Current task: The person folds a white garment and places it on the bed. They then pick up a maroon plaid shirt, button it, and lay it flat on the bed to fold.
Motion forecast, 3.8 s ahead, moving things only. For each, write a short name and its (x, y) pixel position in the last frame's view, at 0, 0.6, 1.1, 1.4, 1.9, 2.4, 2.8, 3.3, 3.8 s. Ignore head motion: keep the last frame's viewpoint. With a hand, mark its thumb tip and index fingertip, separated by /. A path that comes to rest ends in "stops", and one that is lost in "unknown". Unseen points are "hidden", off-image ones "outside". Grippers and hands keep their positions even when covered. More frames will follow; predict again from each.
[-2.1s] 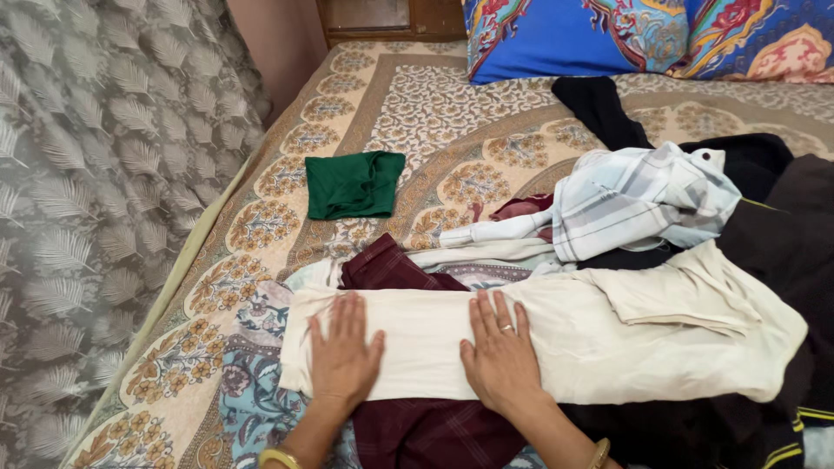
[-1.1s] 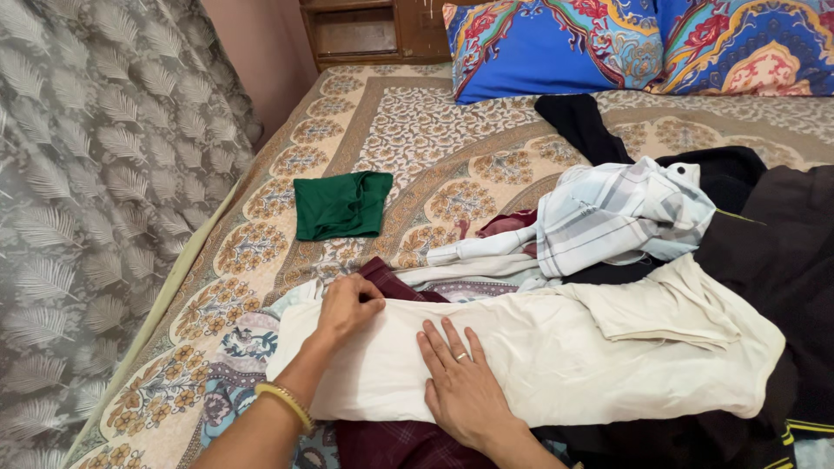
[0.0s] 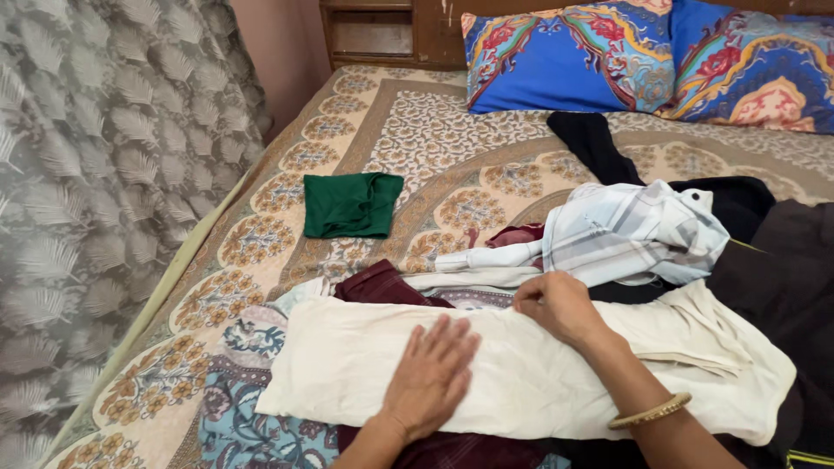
white garment: (525, 369) (523, 367) (523, 367) (523, 367) (513, 364) (517, 365) (503, 369) (496, 392) (496, 392)
left hand: (468, 371)/(476, 330) (459, 377)/(458, 349) (369, 340)/(351, 299) (325, 345)/(307, 310) (292, 350)/(280, 356) (287, 343)/(289, 338) (260, 380)/(245, 353) (513, 381)/(493, 335) (365, 372)/(342, 328)
right hand: (522, 303)/(521, 299) (468, 345)/(461, 329) (485, 350)/(505, 310) (490, 362)/(498, 328) (650, 314)/(688, 285) (680, 346)/(779, 342) (701, 352)/(783, 348) (515, 397)/(520, 342) (527, 392)/(529, 340)

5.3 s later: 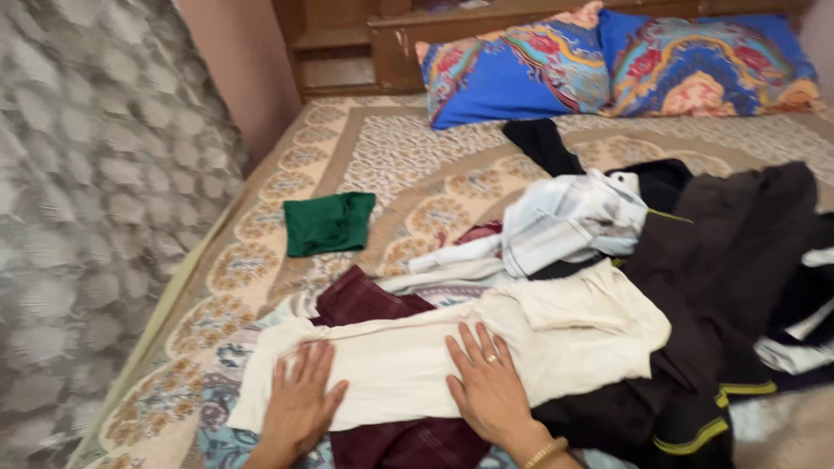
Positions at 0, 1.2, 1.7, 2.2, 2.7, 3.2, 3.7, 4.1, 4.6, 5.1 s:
white garment: (453, 358) (471, 351) (502, 350) (505, 346) (500, 351) (481, 348) (505, 331) (504, 337) (508, 340) (505, 346)
left hand: (343, 384)/(327, 339) (309, 336)/(294, 342) (435, 414)/(437, 395) (441, 378)/(440, 339) (444, 367)/(438, 348) (425, 353)/(432, 343) (449, 299)/(448, 297) (447, 291)/(445, 290) (399, 325)/(407, 319) (362, 317)/(370, 301)
right hand: (450, 379)/(450, 335) (607, 304)/(635, 281) (606, 320)/(651, 301) (598, 326)/(654, 330) (586, 292)/(594, 271) (556, 279)/(565, 265) (451, 371)/(470, 362) (474, 395)/(478, 394) (430, 355)/(417, 343) (402, 393)/(397, 347)

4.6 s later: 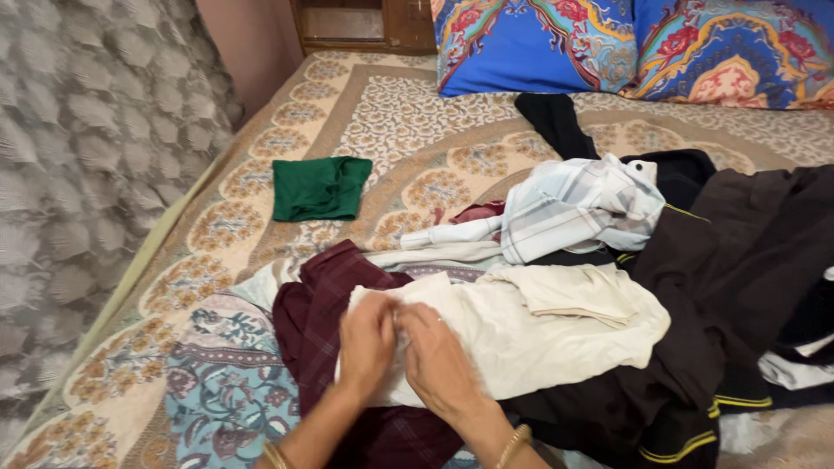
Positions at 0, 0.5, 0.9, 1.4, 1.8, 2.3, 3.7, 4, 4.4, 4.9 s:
white garment: (502, 334) (498, 338) (501, 343) (501, 343) (501, 343) (473, 338) (391, 345) (399, 346) (398, 355) (399, 358)
left hand: (387, 309)/(396, 302) (349, 296)/(358, 280) (343, 301)/(347, 277) (396, 342)/(382, 301) (373, 344)/(351, 311) (559, 355)/(552, 305) (363, 358)/(367, 341) (319, 354)/(300, 335) (380, 306)/(366, 293) (338, 298)/(332, 307)
right hand: (418, 344)/(404, 330) (384, 379)/(383, 331) (383, 380)/(388, 326) (418, 351)/(427, 308) (448, 337)/(448, 322) (624, 281)/(641, 265) (418, 334)/(406, 309) (410, 353)/(401, 312) (401, 349)/(399, 308) (399, 355)/(396, 310)

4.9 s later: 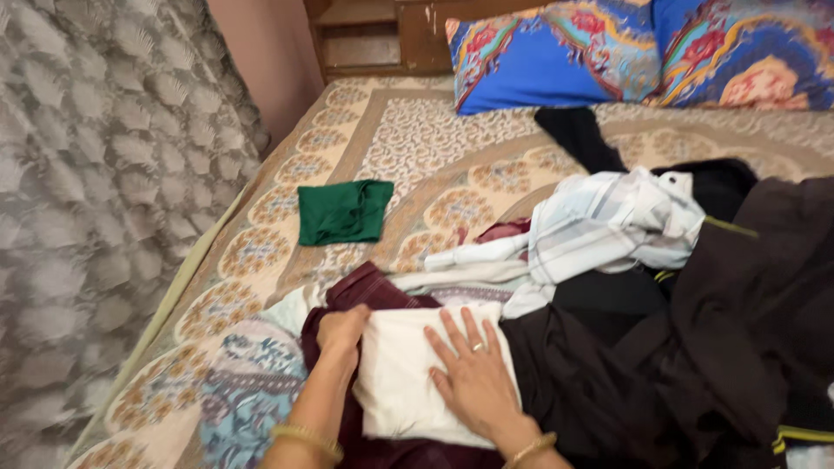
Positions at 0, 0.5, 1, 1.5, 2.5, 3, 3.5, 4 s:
left hand: (367, 313)/(361, 322) (444, 334)/(443, 311) (427, 350)/(399, 312) (440, 351)/(444, 319) (423, 360)/(422, 344) (491, 440)/(489, 431) (490, 450)/(492, 438) (441, 336)/(437, 303)
right hand: (431, 373)/(427, 326) (435, 386)/(444, 325) (471, 356)/(483, 313) (452, 371)/(451, 332) (507, 330)/(501, 314) (501, 355)/(510, 328) (492, 364)/(482, 322) (452, 360)/(448, 312)

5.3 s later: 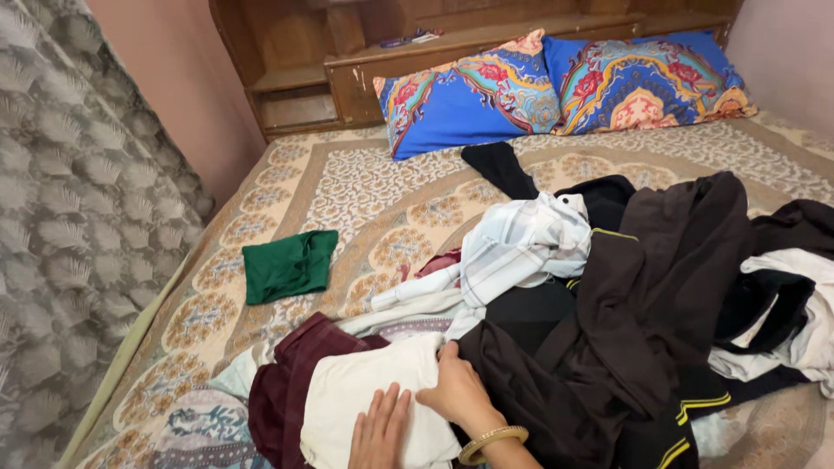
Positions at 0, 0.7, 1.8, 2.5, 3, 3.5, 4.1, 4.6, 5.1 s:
white garment: (378, 404) (355, 338) (404, 223) (403, 238) stops
maroon plaid shirt: (289, 397) (289, 397) (289, 397) (289, 397) (289, 397) (289, 397) (351, 383) (334, 389) (328, 396)
left hand: (412, 437)/(404, 386) (326, 335)/(335, 321) (435, 243)/(425, 229) (498, 245)/(492, 207) (436, 303)/(432, 280) (325, 437)/(318, 417) (322, 425)/(298, 399) (398, 431)/(389, 405) (369, 425)/(353, 376)
right hand: (421, 394)/(449, 354) (438, 316)/(440, 304) (433, 320)/(435, 318) (428, 330)/(427, 327) (428, 336)/(424, 330) (412, 402)/(404, 370) (382, 417)/(371, 407) (412, 365)/(408, 351) (380, 382)/(398, 339)

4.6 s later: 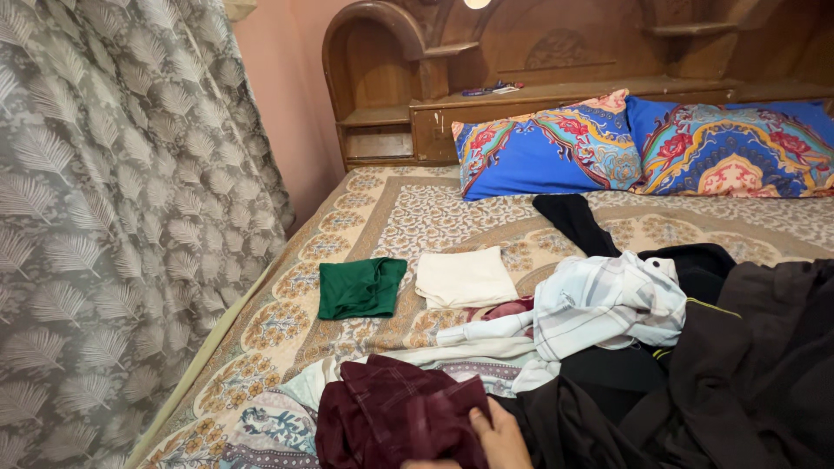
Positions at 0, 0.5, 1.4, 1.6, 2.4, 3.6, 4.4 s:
maroon plaid shirt: (401, 419) (404, 426) (419, 461) (431, 454) (480, 159) (383, 196) (466, 143)
left hand: outside/(445, 447) (429, 464)/(417, 410) (303, 425)/(311, 417) (287, 385)/(291, 377) outside unknown
right hand: (470, 410)/(466, 395) (446, 421)/(461, 380) (491, 404)/(466, 410) (495, 427)/(471, 398) outside unknown

